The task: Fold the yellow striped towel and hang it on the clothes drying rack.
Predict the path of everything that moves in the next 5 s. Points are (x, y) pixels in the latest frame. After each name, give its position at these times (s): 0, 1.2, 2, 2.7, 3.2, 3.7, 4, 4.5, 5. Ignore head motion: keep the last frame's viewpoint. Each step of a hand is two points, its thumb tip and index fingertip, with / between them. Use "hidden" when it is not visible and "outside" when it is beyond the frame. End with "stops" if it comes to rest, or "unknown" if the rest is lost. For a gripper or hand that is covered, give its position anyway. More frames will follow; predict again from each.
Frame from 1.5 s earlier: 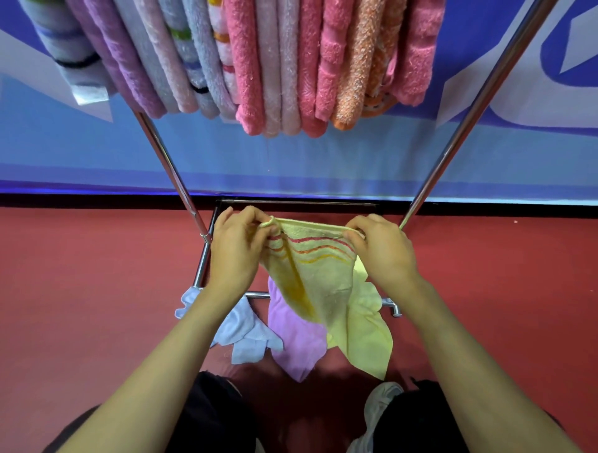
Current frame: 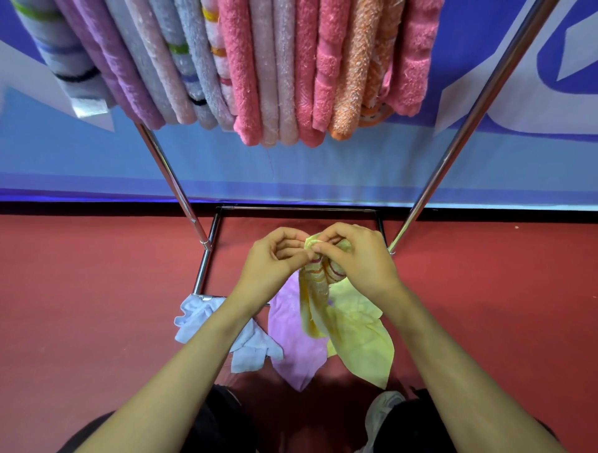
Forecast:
yellow striped towel: (316, 291) (304, 278) (333, 331) (299, 315) (288, 307) (304, 304) (303, 303) (303, 300) (305, 294)
left hand: (314, 255)/(309, 241) (248, 221)/(248, 214) (200, 71)/(220, 41) (273, 194)/(237, 178) (284, 232)/(263, 227) (298, 250)/(292, 235) (303, 249)/(296, 234) (298, 246)/(288, 230) (288, 238)/(276, 225)
right hand: (313, 243)/(316, 244) (345, 243)/(352, 241) (491, 31)/(492, 45) (361, 212)/(353, 192) (329, 285)/(306, 275) (316, 249)/(324, 248) (315, 240)/(324, 241) (313, 246)/(325, 236) (331, 242)/(337, 241)

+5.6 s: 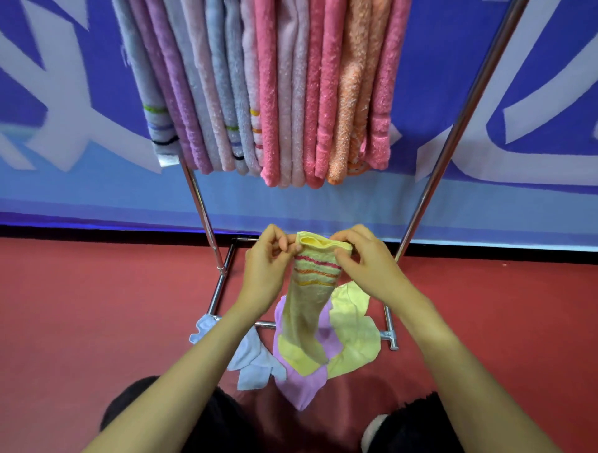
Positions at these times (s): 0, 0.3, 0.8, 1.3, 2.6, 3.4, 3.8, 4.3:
yellow striped towel: (306, 308) (309, 290) (330, 288) (355, 278) (368, 252) (305, 217) (333, 231) (341, 230)
left hand: (295, 248)/(280, 251) (299, 148)/(277, 146) outside (337, 208)/(328, 177) (339, 245)/(335, 214) (327, 140)/(330, 134) (324, 123)/(340, 104) (322, 153)/(324, 124)
right hand: (334, 251)/(327, 243) (362, 142)/(357, 136) outside outside outside (408, 128)/(402, 132) (386, 158)/(382, 185) (406, 122)/(410, 111)

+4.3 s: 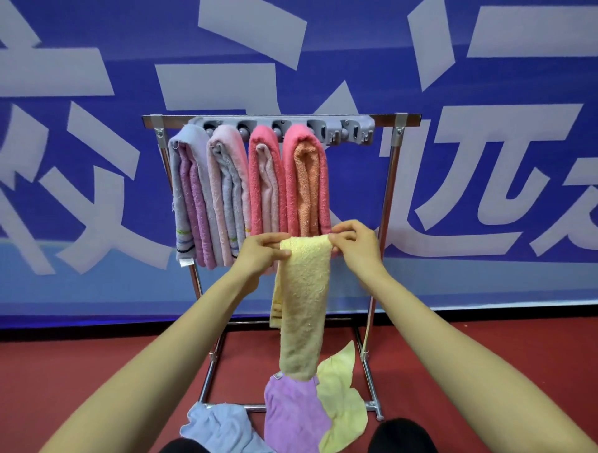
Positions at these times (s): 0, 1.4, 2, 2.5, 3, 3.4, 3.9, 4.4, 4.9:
yellow striped towel: (304, 299) (321, 304) (309, 297) (304, 307) (297, 293) (300, 306) (321, 274) (379, 238) (356, 187)
left hand: (288, 256)/(289, 240) (294, 245)/(277, 229) (289, 235)/(273, 225) (290, 250)/(269, 217) (284, 236)/(279, 218) (295, 233)/(293, 215) (328, 221)/(330, 207) (371, 159)/(372, 145) (348, 133)/(350, 119)
right hand: (331, 237)/(333, 232) (326, 227)/(333, 217) (313, 243)/(323, 229) (311, 256)/(317, 236) (304, 246)/(314, 246) (300, 245)/(315, 250) (338, 216)/(330, 209) (381, 158)/(375, 148) (360, 129)/(355, 118)

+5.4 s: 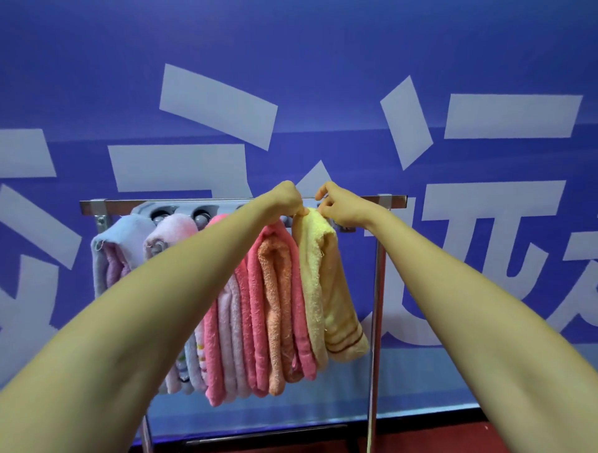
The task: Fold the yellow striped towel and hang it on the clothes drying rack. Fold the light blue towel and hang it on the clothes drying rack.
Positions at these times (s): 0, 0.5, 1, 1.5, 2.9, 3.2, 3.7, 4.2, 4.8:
yellow striped towel: (327, 285) (321, 293) (326, 302) (326, 302) (331, 303) (328, 293) (317, 290) (331, 349) (331, 349)
left hand: (301, 210)/(299, 203) (304, 215)/(296, 197) (300, 213)/(307, 196) (314, 337)/(301, 334) (300, 353)/(297, 353) (307, 349)/(305, 351) (309, 386)/(307, 365) outside outside
right hand: (324, 208)/(318, 202) (323, 216)/(320, 202) (334, 223)/(329, 211) (343, 331)/(357, 311) (373, 342)/(380, 320) (367, 352)/(376, 329) (337, 387)/(332, 349) outside outside

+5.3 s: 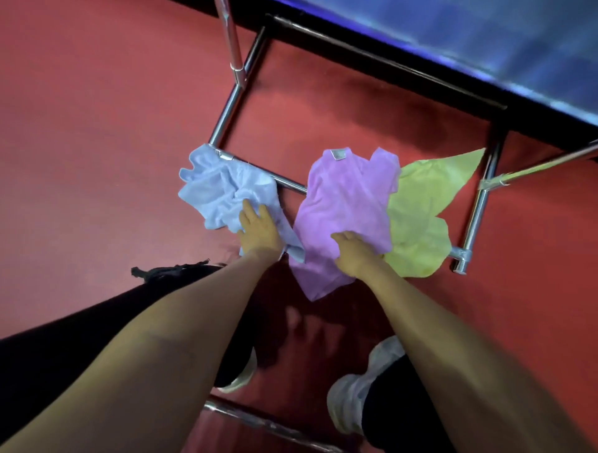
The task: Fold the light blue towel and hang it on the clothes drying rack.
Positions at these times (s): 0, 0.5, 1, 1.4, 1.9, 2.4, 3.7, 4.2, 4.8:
light blue towel: (234, 194) (237, 203) (281, 239) (374, 295) (554, 442) outside (589, 341) outside (555, 287)
left hand: (271, 232)/(259, 207) (265, 231)/(265, 231) (318, 207)/(321, 201) (399, 184)/(404, 186) (545, 189)/(528, 173) (585, 109)/outside outside (512, 251)/(509, 211) (437, 117)/(436, 119)
right hand: (338, 257)/(334, 233) (316, 255)/(319, 231) (323, 236)/(332, 222) (415, 226)/(411, 227) (563, 192)/(554, 201) (511, 209)/(539, 151) (518, 210)/(538, 170) (560, 195)/outside outside

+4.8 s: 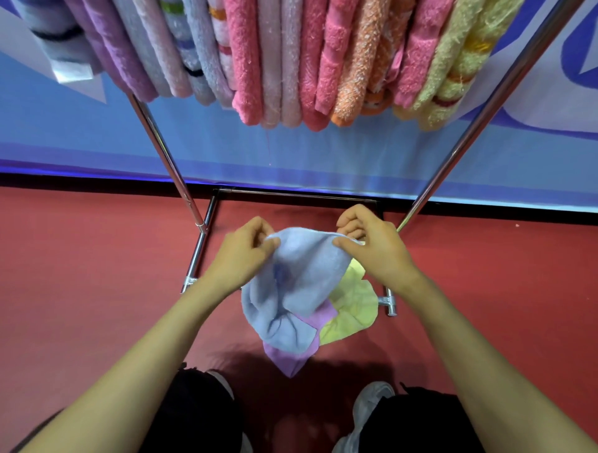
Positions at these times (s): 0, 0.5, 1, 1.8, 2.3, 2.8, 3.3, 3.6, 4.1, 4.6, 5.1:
light blue towel: (294, 280) (298, 298) (293, 290) (291, 288) (294, 276) (289, 291) (285, 291) (281, 276) (292, 286) (282, 277) (286, 275)
left hand: (275, 240)/(272, 242) (321, 255)/(315, 243) (303, 244)/(307, 244) (298, 228)/(306, 227) (274, 222)/(278, 219) (310, 250)/(312, 235) (292, 228)/(295, 227) (269, 212)/(273, 212) (301, 250)/(301, 229) (267, 213)/(272, 212) (277, 222)/(269, 221)
right hand: (335, 240)/(338, 228) (315, 248)/(316, 230) (322, 244)/(327, 223) (311, 251)/(318, 230) (327, 240)/(326, 240) (314, 246)/(311, 222) (309, 250)/(312, 233) (321, 249)/(315, 246) (319, 231)/(316, 232) (319, 244)/(318, 242) (326, 241)/(316, 242)

